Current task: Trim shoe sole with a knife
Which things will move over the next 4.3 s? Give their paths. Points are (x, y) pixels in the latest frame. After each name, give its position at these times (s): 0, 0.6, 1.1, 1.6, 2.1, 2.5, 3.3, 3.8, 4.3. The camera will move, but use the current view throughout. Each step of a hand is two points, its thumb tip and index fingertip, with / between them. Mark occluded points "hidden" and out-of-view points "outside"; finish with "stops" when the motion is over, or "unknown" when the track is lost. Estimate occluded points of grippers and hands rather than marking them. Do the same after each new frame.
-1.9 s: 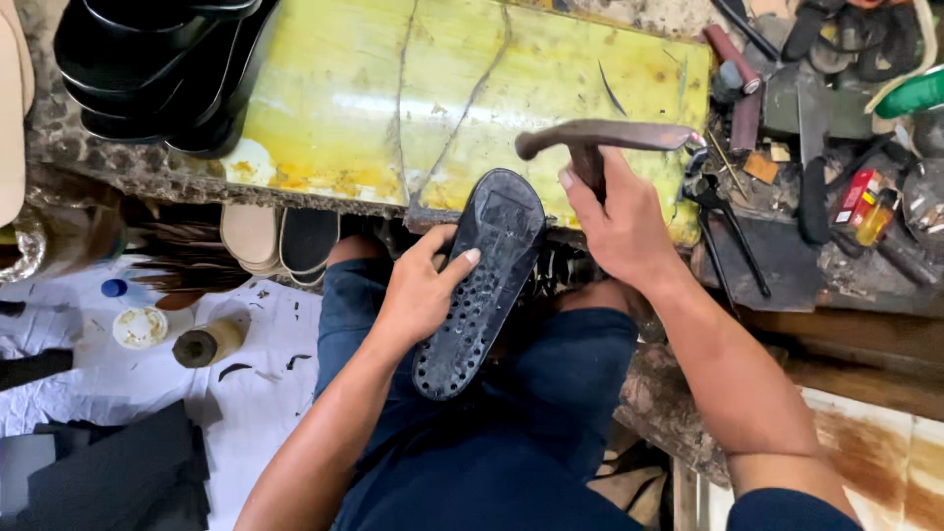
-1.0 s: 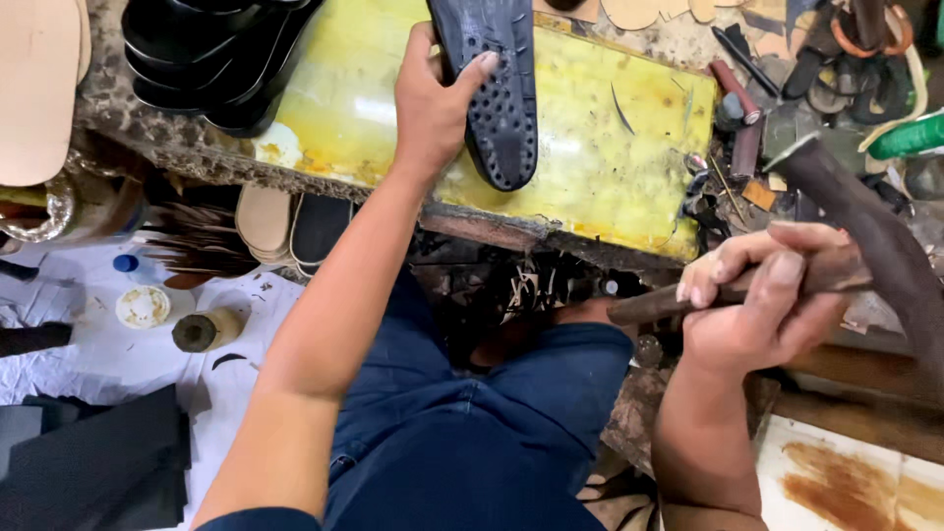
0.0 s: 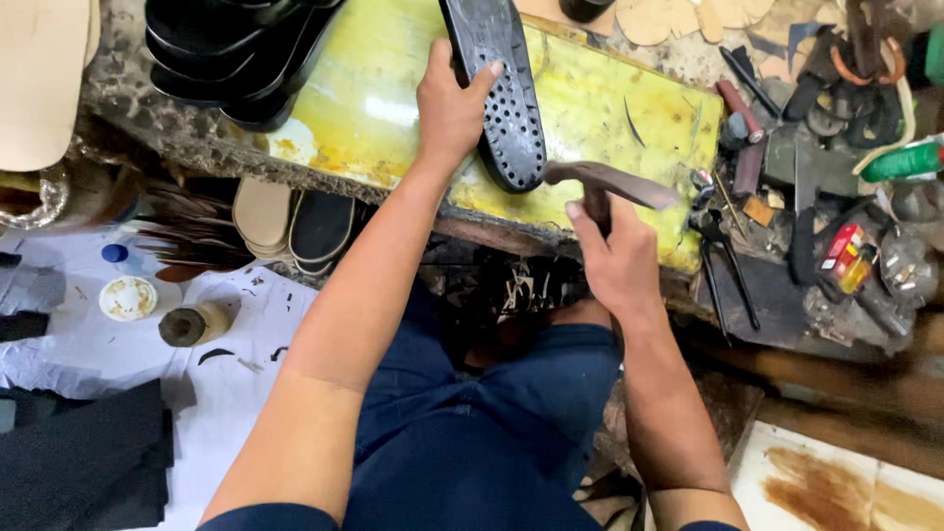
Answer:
black perforated shoe sole with flattened edges: (499, 83) (499, 77) (496, 88) (498, 76) (496, 76) (497, 73) (495, 66) (473, 133) (509, 251)
cobbler's hammer: (599, 209) (584, 204) (565, 196) (549, 157) (632, 168) (609, 164) (653, 187) (653, 209) (653, 209)
left hand: (496, 62)/(474, 65) (494, 60)/(472, 59) (492, 61)/(467, 65) (493, 59)/(470, 65) (494, 61)/(472, 62) (495, 53)/(473, 54) (474, 42)/(475, 36) (479, 101)/(518, 98) (404, 202)/(411, 174)
right hand: (574, 211)/(577, 208) (561, 209)/(574, 215) (546, 202)/(560, 209) (531, 168)/(546, 178) (608, 146)/(611, 174) (583, 169)/(593, 181) (631, 189)/(638, 164) (556, 240)/(554, 197) (655, 264)/(646, 226)

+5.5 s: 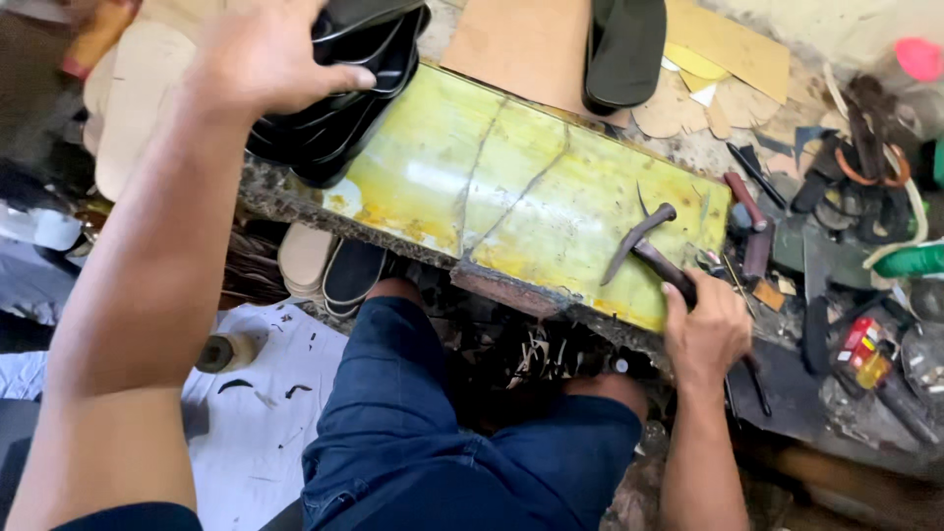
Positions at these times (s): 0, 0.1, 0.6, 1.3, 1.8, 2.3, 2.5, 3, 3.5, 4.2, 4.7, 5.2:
black perforated shoe sole with pleated edges: (361, 15) (352, 17) (354, 96) (504, 171) (519, 181) (527, 174) (518, 180) (518, 164) (524, 173) (524, 187) (524, 187) (541, 189)
cobbler's hammer: (667, 270) (675, 262) (694, 276) stops
broad-bladed knife with black handle: (816, 298) (816, 298) (816, 298) (816, 298) (807, 298) (882, 300) (818, 331) (772, 474) (783, 459) (626, 292) (653, 311) (651, 244)
left hand: (364, 82)/outside (361, 74)/outside (160, 64)/(238, 71) (515, 175)/(500, 139) (520, 167)/(499, 119) (526, 163)/(512, 109) (522, 165)/(512, 119) (519, 161)/(506, 115) (521, 161)/(503, 114) (599, 381)/(610, 379) (638, 471)/(654, 476) (553, 138)/(510, 95)
right hand: (667, 288)/(687, 268) (675, 281)/(696, 265) (684, 371)/(693, 331) (762, 311)/(754, 297) (817, 310)/(832, 295) (875, 298)/(860, 298) (823, 319)/(822, 324) (758, 488)/(784, 468) (795, 465)/(767, 451) (659, 314)/(640, 283) (631, 272)/(614, 264) (582, 246)/(580, 249)

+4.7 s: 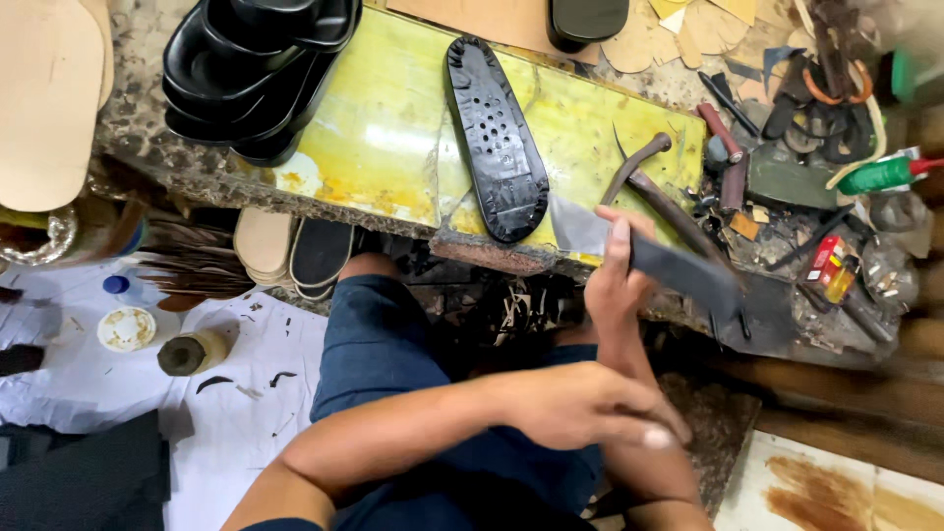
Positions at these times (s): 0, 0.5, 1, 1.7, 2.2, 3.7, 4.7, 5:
black perforated shoe sole with pleated edges: (497, 139) (512, 137) (504, 132) (505, 128) (496, 131) (437, 151) (430, 184) (428, 191)
broad-bladed knife with black handle: (646, 257) (634, 186) (630, 124) (634, 145) (630, 188) (629, 220) (636, 132) (641, 162)
left hand: (648, 417)/(661, 418) (521, 79)/(469, 33) (521, 67)/(507, 15) (524, 64)/(514, 16) (489, 55)/(461, 16) (393, 86)/(351, 80) (377, 173)/(337, 159) (385, 184)/(338, 173)
right hand: (622, 220)/(602, 212) (565, 196)/(563, 199) (567, 132)/(562, 141) (567, 157)/(562, 163) (571, 183)/(570, 185) (564, 202)/(567, 211) (565, 154)/(567, 153) (558, 175)/(557, 178)

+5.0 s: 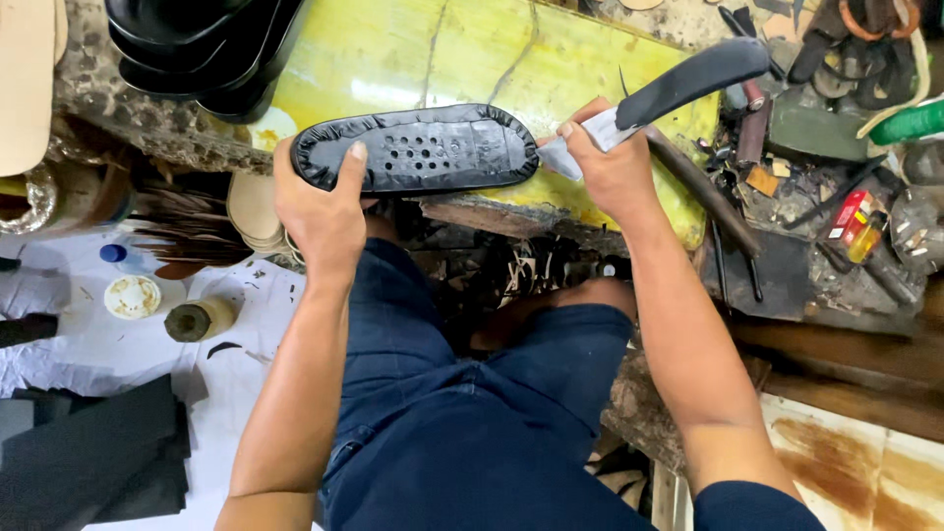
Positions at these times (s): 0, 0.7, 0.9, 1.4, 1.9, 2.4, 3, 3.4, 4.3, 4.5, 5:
black perforated shoe sole with pleated edges: (415, 150) (460, 253) (462, 251) (491, 273) (523, 211) (527, 214) (511, 91) (489, 101) (506, 86) stops
broad-bladed knife with black handle: (643, 109) (646, 141) (644, 145) (647, 196) (658, 109) (650, 154) (660, 162) (663, 182) (633, 91) (619, 77) (633, 106)
left hand: (366, 142)/(314, 132) (408, 294)/(384, 253) (414, 300)/(398, 264) (483, 351)/(461, 298) (529, 275)/(513, 247) (554, 285)/(532, 265) (491, 143)/(466, 95) (522, 55)/outside (514, 24)/outside stops
right hand: (553, 129)/(553, 131) (559, 147)/(557, 148) (564, 154)/(567, 154) (569, 189)/(577, 198) (577, 121)/(582, 121) (570, 165)/(573, 166) (614, 139)/(616, 144) (593, 158)/(598, 157) (555, 96)/(559, 107) (544, 93)/(550, 108) (553, 114)/(554, 121)

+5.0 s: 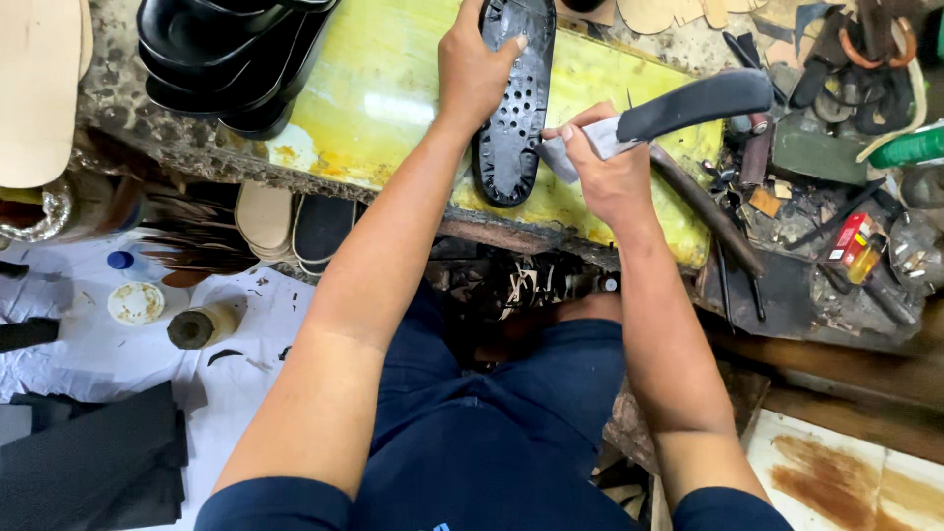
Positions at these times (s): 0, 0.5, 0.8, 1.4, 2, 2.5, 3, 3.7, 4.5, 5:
black perforated shoe sole with pleated edges: (513, 97) (512, 101) (514, 97) (513, 94) (512, 103) (508, 109) (503, 93) (476, 105) (463, 107) (419, 157)
broad-bladed knife with black handle: (643, 122) (649, 111) (633, 93) (632, 94) (649, 141) (637, 185) (649, 151) (629, 216) (642, 210) (650, 185)
left hand: (519, 39)/outside (522, 40)/outside (522, 39)/outside (521, 37)/outside (522, 35)/(495, 14) (517, 34)/(492, 12) (492, 20)/outside (441, 27)/(392, 1) (414, 53)/(364, 39) (401, 153)/(291, 85)
right hand: (564, 128)/(565, 135) (569, 111)/(570, 117) (559, 105)/(565, 113) (557, 114)/(562, 124) (574, 134)/(579, 142) (569, 160)/(571, 169) (572, 146)/(576, 156) (566, 182)/(571, 189) (582, 179)/(589, 186) (577, 169)/(581, 175)

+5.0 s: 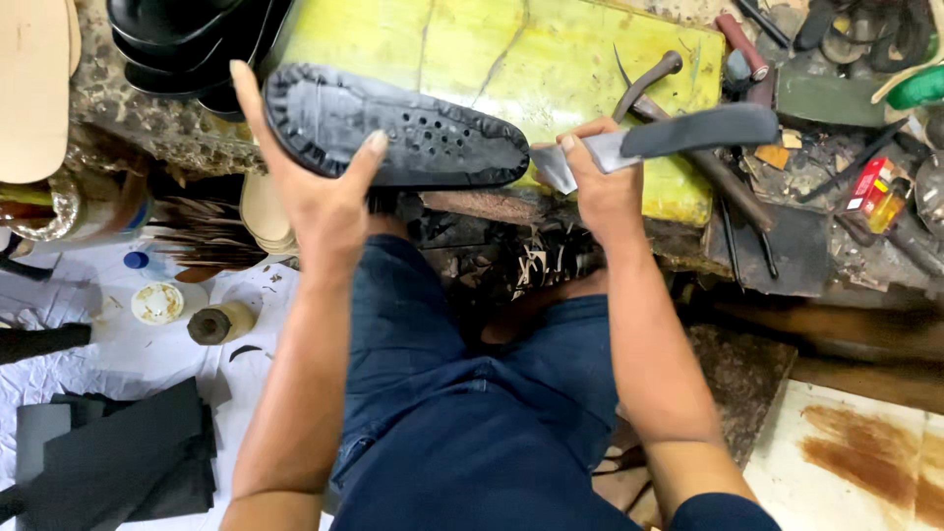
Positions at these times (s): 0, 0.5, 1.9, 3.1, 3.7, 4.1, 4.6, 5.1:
black perforated shoe sole with pleated edges: (397, 130) (399, 176) (419, 245) (489, 206) (500, 217) (506, 221) (522, 233) (527, 232)
broad-bladed knife with black handle: (643, 143) (632, 124) (613, 235) (643, 80) (656, 123) (653, 141) (645, 191) (665, 183)
left hand: (379, 126)/(261, 64) (345, 147)/(319, 142) (356, 254)/(336, 260) (458, 252)/(462, 259) (474, 265)/(478, 273) (482, 271)/(484, 284) (526, 283)/(529, 290) (525, 289)/(528, 291)
right hand: (566, 134)/(570, 139) (551, 132)/(560, 135) (546, 191)/(545, 191) (563, 95)/(573, 106) (565, 126)/(568, 128) (561, 136)/(566, 139) (559, 177)/(561, 178) (575, 180)/(582, 178)

